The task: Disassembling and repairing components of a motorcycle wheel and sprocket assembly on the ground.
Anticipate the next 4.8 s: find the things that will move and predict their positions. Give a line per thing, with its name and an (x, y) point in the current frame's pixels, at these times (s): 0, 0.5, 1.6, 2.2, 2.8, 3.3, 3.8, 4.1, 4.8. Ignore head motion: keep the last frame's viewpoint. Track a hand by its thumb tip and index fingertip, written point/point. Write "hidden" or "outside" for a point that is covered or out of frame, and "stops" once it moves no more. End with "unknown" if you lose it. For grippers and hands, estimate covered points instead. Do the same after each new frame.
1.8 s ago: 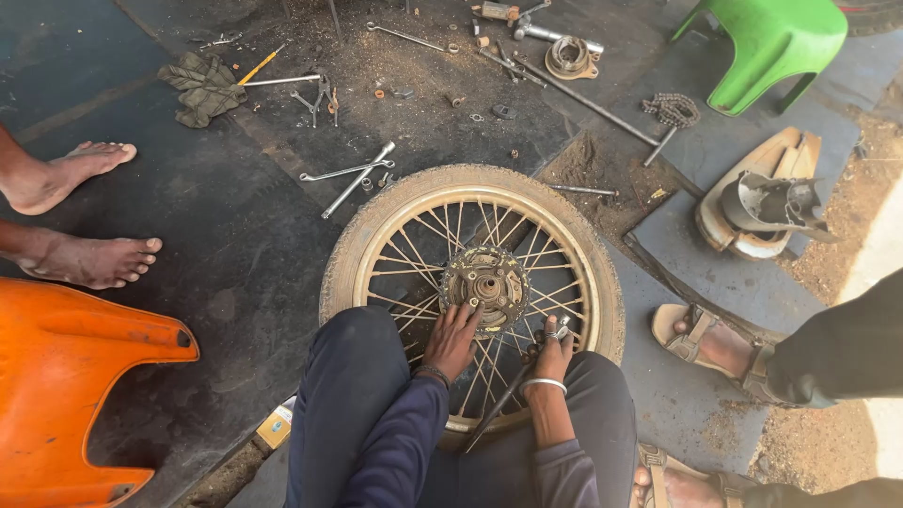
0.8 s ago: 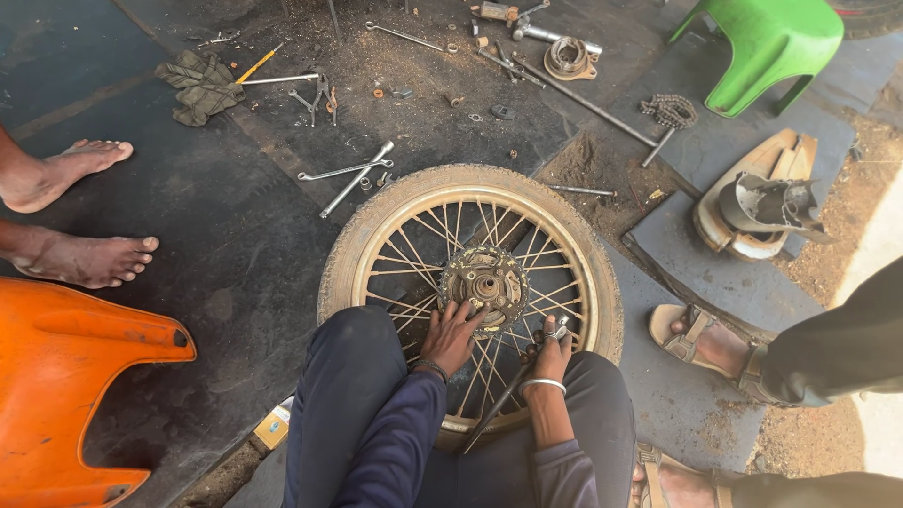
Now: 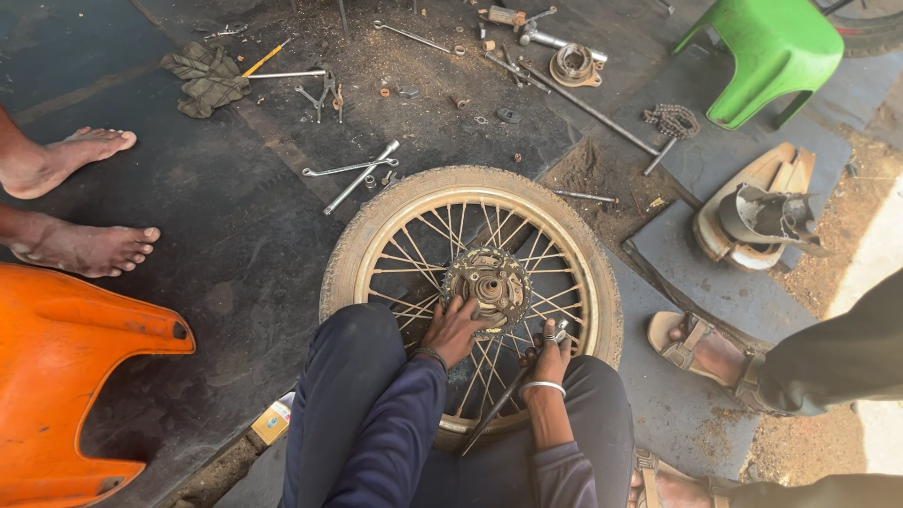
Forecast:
steel sliding T-handle wrench: (515, 387) (513, 388) (511, 393) (515, 392) (522, 393) (563, 343) (551, 346) (499, 342) (535, 363)
left hand: (468, 342)/(493, 324) (485, 329)/(480, 322) (497, 349)/(490, 290) (451, 301)/(446, 261) (342, 292)/(352, 273) (337, 291)/(356, 268) (340, 290)/(349, 272) (351, 302)/(361, 296) (352, 300)/(350, 305)
right hand: (550, 320)/(549, 332) (552, 320)/(549, 331) (551, 324)/(547, 336) (552, 324)/(549, 335) (551, 323)/(552, 327) (507, 298)/(535, 281) (540, 277)/(551, 282) (495, 273)/(500, 276) (538, 312)/(545, 314)

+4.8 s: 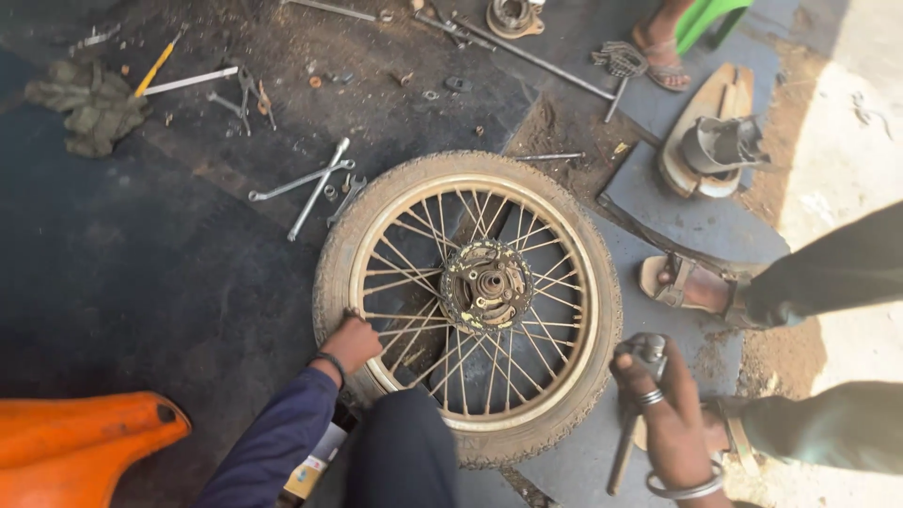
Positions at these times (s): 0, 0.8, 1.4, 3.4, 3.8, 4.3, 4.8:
steel sliding T-handle wrench: (634, 412) (662, 384) (680, 352) (720, 315) (611, 390) (591, 403) (588, 403)
left hand: (364, 344)/(362, 348) (357, 343)/(357, 348) (354, 340)/(366, 338) (780, 487)/(792, 502) (502, 328)/(524, 332) (522, 329)/(530, 332) (547, 340)/(579, 314)
right hand: (626, 360)/(623, 353) (653, 340)/(663, 326) (671, 293)/(688, 286) (676, 270)/(701, 267) (574, 331)/(588, 341) (535, 356)/(569, 347) (577, 353)/(583, 304)

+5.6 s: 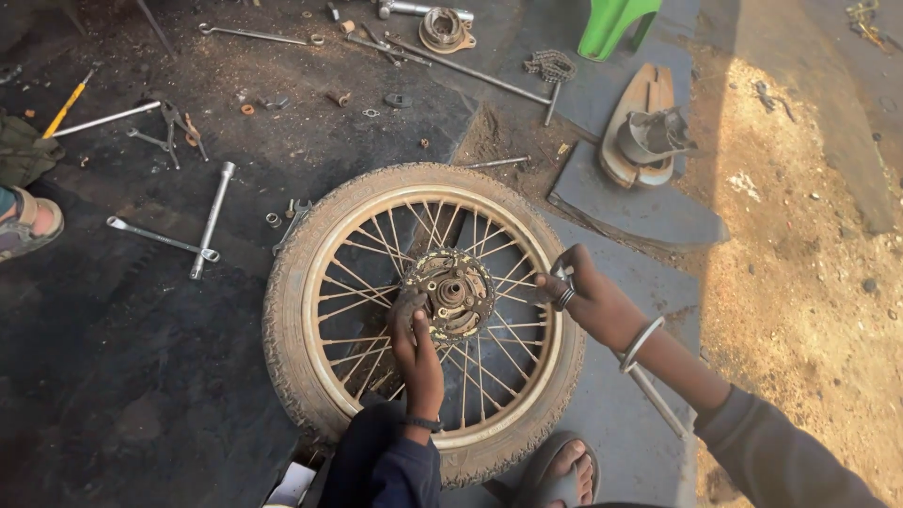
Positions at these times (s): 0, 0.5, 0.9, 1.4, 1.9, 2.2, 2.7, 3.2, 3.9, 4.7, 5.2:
steel sliding T-handle wrench: (618, 353) (550, 310) (531, 298) (507, 311) (534, 327) (529, 320) (537, 312) (522, 305) (512, 305) stops
left hand: (415, 309)/(422, 291) (402, 310)/(412, 307) (405, 305)/(415, 303) (430, 306)/(438, 308) (476, 305)/(482, 286) (462, 299)/(478, 285) (455, 303)/(462, 286) (508, 316)/(497, 288) (469, 311)/(450, 292) (473, 309)/(444, 302) (471, 312)/(442, 304)
right hand: (538, 280)/(555, 272) (473, 302)/(490, 283) (486, 314)/(480, 284) (484, 312)/(488, 286) (491, 318)/(490, 287) (497, 322)/(502, 287) (543, 327)/(535, 302) (521, 316)/(513, 292) (564, 294)/(566, 278) (644, 291)/(618, 281) (627, 255)/(615, 257)

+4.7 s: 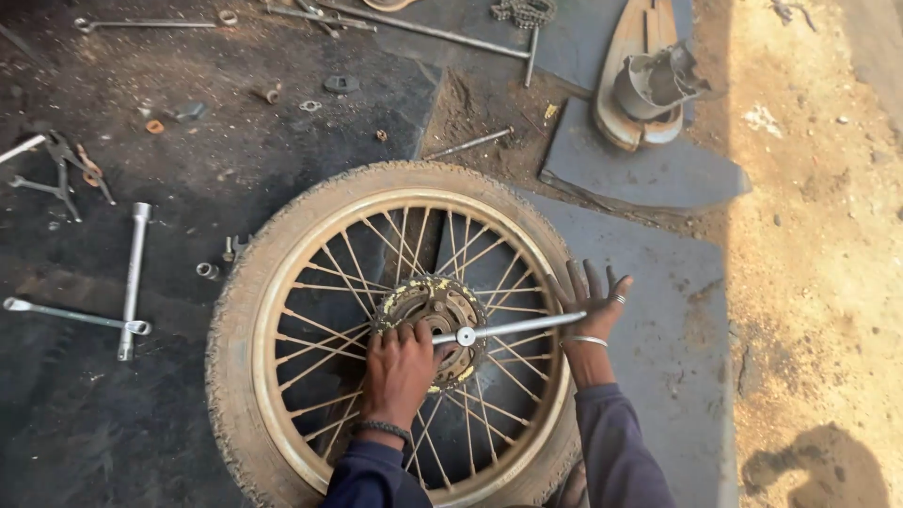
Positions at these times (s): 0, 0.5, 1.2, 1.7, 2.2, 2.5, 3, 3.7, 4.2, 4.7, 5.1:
steel sliding T-handle wrench: (497, 330) (496, 335) (477, 300) (455, 333) (479, 341) (490, 330) (474, 332) (464, 343) (472, 309) (436, 325) (468, 313)
left hand: (455, 345)/(422, 339) (454, 346)/(421, 341) (474, 376)/(465, 385) (549, 405)/(542, 414) (486, 397)/(469, 399) (559, 431)/(529, 372) (570, 469)/(571, 454) (236, 428)/(238, 413) (320, 365)/(315, 362) (231, 391)/(239, 381) (208, 401)/(224, 387)
right hand: (650, 291)/(620, 275) (626, 261)/(612, 254) (486, 234)/(497, 219) (472, 346)/(446, 319) (494, 332)/(458, 335) (495, 330)/(474, 288) (499, 269)/(485, 245) (446, 388)/(420, 388) (540, 318)/(538, 308) (421, 348)/(405, 319) (491, 339)/(532, 325)

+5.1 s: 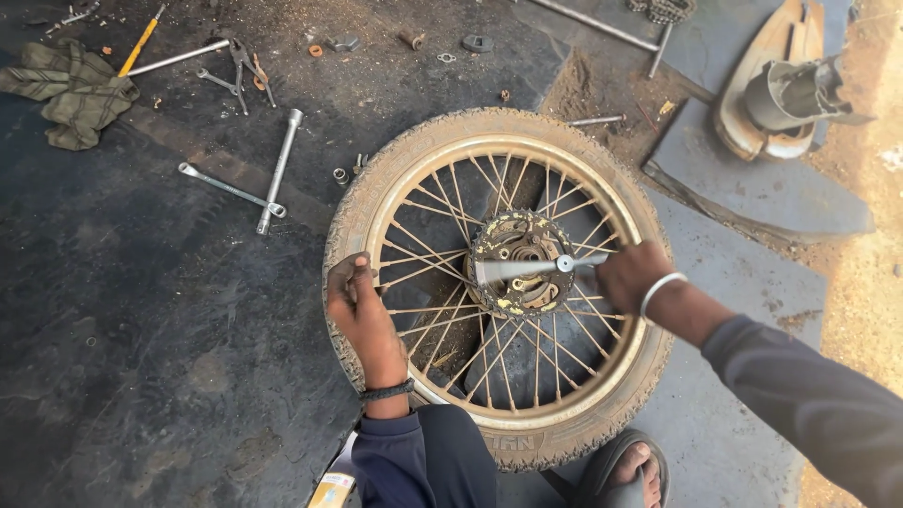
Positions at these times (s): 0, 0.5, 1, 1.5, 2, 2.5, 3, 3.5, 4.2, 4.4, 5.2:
steel sliding T-handle wrench: (564, 264) (567, 286) (552, 260) (575, 303) (592, 283) (575, 277) (565, 267) (550, 272) (578, 270) (576, 268) (571, 288)
left hand: (360, 262)/(369, 259) (369, 259)/(381, 259) (383, 258)/(391, 257) (480, 261)/(478, 258) (519, 272)/(512, 258) (467, 235)/(471, 231) (514, 250)/(507, 224) (527, 278)/(537, 254) (556, 298)/(584, 302) (535, 257)/(548, 252) (530, 244)/(528, 231)
right hand: (582, 290)/(623, 288) (547, 289)/(542, 282) (547, 276)/(555, 249) (588, 299)/(582, 292) (599, 290)/(578, 272) (579, 285)/(548, 270) (596, 296)/(593, 295) (585, 293)/(564, 282) (588, 282)/(560, 272) (584, 286)/(559, 282) (591, 268)/(560, 261)

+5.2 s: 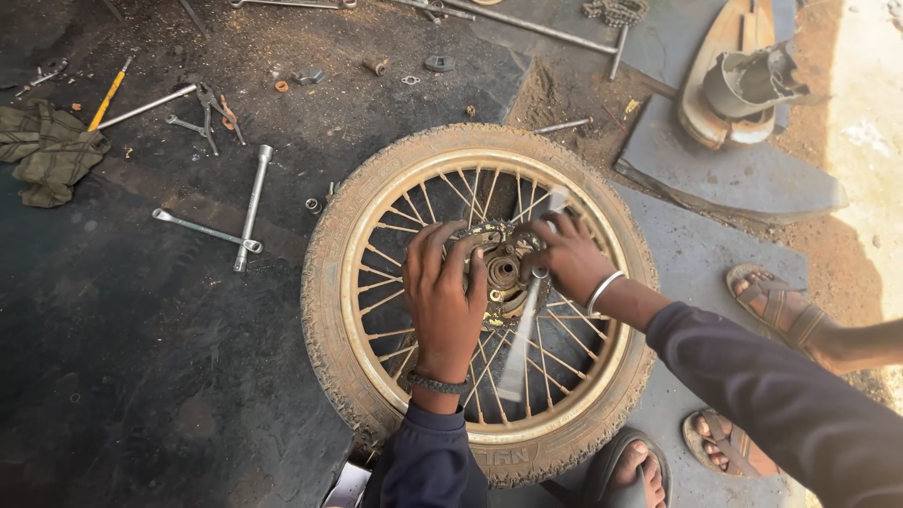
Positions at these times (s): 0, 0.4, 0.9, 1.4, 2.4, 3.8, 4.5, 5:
steel sliding T-handle wrench: (535, 291) (539, 270) (541, 271) (540, 272) (530, 286) (539, 285) (554, 285) (551, 228)
left hand: (477, 253)/(474, 240) (452, 250)/(451, 244) (448, 251)/(448, 244) (374, 248)/(377, 237) (393, 245)/(401, 242) (515, 328)/(509, 311) (460, 259)/(467, 252) (462, 269)/(466, 267)
right hand: (553, 268)/(521, 264) (559, 260)/(564, 230) (525, 268)/(526, 234) (552, 263)/(535, 244) (548, 293)/(523, 282) (554, 288)/(525, 281) (560, 288)/(541, 254) (550, 247)/(547, 243)

